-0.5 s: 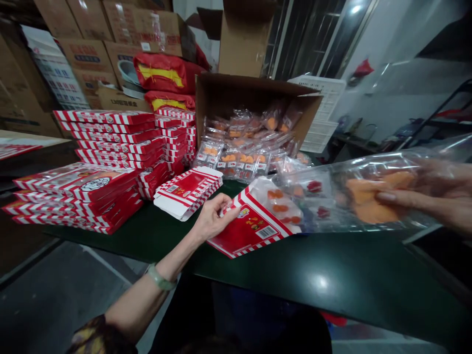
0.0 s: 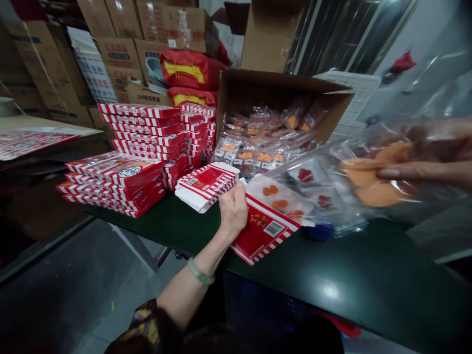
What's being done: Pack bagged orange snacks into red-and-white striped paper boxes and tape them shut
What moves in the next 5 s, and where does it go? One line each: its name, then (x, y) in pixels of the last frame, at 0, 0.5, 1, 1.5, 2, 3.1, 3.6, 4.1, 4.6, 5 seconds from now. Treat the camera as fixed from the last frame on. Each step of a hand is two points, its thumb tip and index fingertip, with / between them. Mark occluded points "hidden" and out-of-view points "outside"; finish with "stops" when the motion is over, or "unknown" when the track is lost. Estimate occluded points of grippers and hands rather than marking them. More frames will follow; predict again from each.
red-and-white striped paper box: (264, 224) (258, 225) (257, 228) (254, 227) (255, 226) (260, 223) (259, 222) (257, 228) stops
clear bag of orange snacks: hidden (315, 172) (264, 197) (252, 186) hidden (265, 207) (264, 207) hidden hidden hidden
left hand: (239, 184)/(238, 203) (240, 191)/(236, 202) (231, 192)/(230, 211) (239, 188)/(237, 205) (239, 192)/(242, 204) (239, 196)/(241, 196) (244, 193)/(240, 186) (254, 201)/(251, 194) (248, 200)/(251, 204) (246, 202)/(243, 204)

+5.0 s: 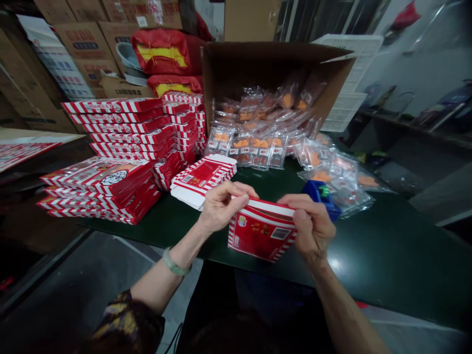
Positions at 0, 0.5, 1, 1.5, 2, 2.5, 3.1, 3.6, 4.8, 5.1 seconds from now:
red-and-white striped paper box: (262, 230) (260, 230) (259, 230) (258, 227) (262, 233) (264, 234) (273, 217) (277, 213) (276, 215) (283, 212)
left hand: (247, 199)/(243, 201) (247, 207)/(249, 205) (251, 219)/(252, 200) (245, 201)/(250, 199) (247, 220)/(249, 207) (253, 206)/(251, 203) (262, 206)/(261, 201) (267, 211)/(266, 206) (268, 208)/(268, 204) (275, 212)/(278, 209)
right hand: (298, 213)/(290, 210) (298, 214)/(290, 211) (294, 212)/(288, 207) (294, 208)/(290, 206) (291, 218)/(289, 221) (294, 213)/(291, 221) (291, 199)/(290, 193) (337, 193)/(337, 195) (329, 209)/(327, 211) (326, 213)/(325, 227)

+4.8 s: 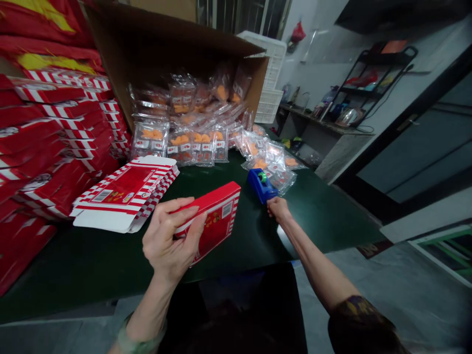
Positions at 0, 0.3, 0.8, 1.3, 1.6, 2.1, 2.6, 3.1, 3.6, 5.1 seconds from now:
red-and-white striped paper box: (212, 220) (217, 216) (215, 217) (218, 218) (214, 213) (221, 217) (228, 220) (119, 263) outside outside
red-and-white striped paper box: (128, 187) (128, 187) (128, 187) (128, 187) (128, 187) (128, 187) (128, 187) (128, 187) (128, 187) (111, 176)
left hand: (204, 214)/(200, 212) (212, 217)/(210, 215) (218, 225)/(219, 223) (223, 228)/(224, 226) (217, 223)/(219, 220) (223, 228)/(226, 226) (225, 234)/(230, 232) (137, 270)/(117, 283) unknown
right hand: (268, 193)/(267, 195) (258, 204)/(260, 216) (223, 213)/(238, 231) (227, 215)/(239, 230) (246, 223)/(267, 240) (230, 212)/(243, 228) (229, 204)/(230, 239) (227, 228)/(235, 215) (119, 226)/(124, 203) (133, 150)/(138, 149)

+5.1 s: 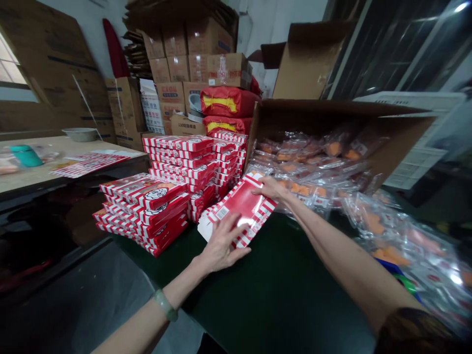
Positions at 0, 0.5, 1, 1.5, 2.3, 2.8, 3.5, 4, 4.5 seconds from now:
red-and-white striped paper box: (240, 209) (330, 323) (367, 304) (324, 291) (330, 309) (313, 298) (321, 314) (320, 324) (322, 329)
left hand: (247, 246)/(247, 221) outside/(332, 294) (379, 325)/(351, 277) (331, 287)/(315, 267) (318, 310)/(284, 240) (287, 247)/(287, 252) (284, 260)/(301, 268) (304, 262)/(298, 259) (302, 283)/(300, 275)
right hand: (252, 190)/(255, 190) (358, 304)/(357, 285) (422, 328)/(444, 282) (348, 291)/(344, 282) (361, 313)/(385, 296) (361, 285)/(366, 298) (367, 304)/(355, 279) (361, 299)/(347, 285) (353, 306)/(338, 298)

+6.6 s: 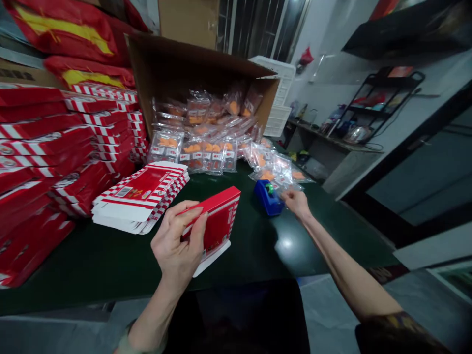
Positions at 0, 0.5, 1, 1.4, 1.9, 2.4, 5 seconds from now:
left hand: (202, 217)/(202, 212) (206, 217)/(207, 214) (206, 218)/(207, 214) (207, 221)/(209, 217) (211, 229)/(216, 223) (204, 248)/(209, 245) (226, 223)/(224, 215)
right hand: (277, 190)/(276, 192) (278, 188)/(277, 189) (270, 205)/(270, 205) (244, 216)/(245, 230) (214, 208)/(226, 230) (221, 214)/(206, 244) (275, 189)/(273, 180)

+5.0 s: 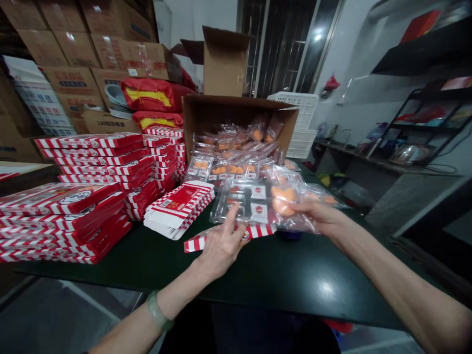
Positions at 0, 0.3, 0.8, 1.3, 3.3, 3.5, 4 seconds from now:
red-and-white striped paper box: (232, 236) (230, 227) (238, 229) (229, 230) (234, 231) (233, 230) (239, 231)
clear bag of orange snacks: (265, 205) (337, 166) (315, 187) (279, 184) hidden hidden (243, 213)
left hand: (242, 234)/(241, 227) (222, 225)/(223, 216) (215, 219)/(219, 218) (200, 201)/(204, 214) (217, 209)/(216, 211) (220, 210)/(216, 203) (218, 207)/(218, 203)
right hand: (289, 207)/(287, 199) (348, 179)/(356, 168) (335, 187)/(340, 169) (300, 178)/(296, 146) unknown

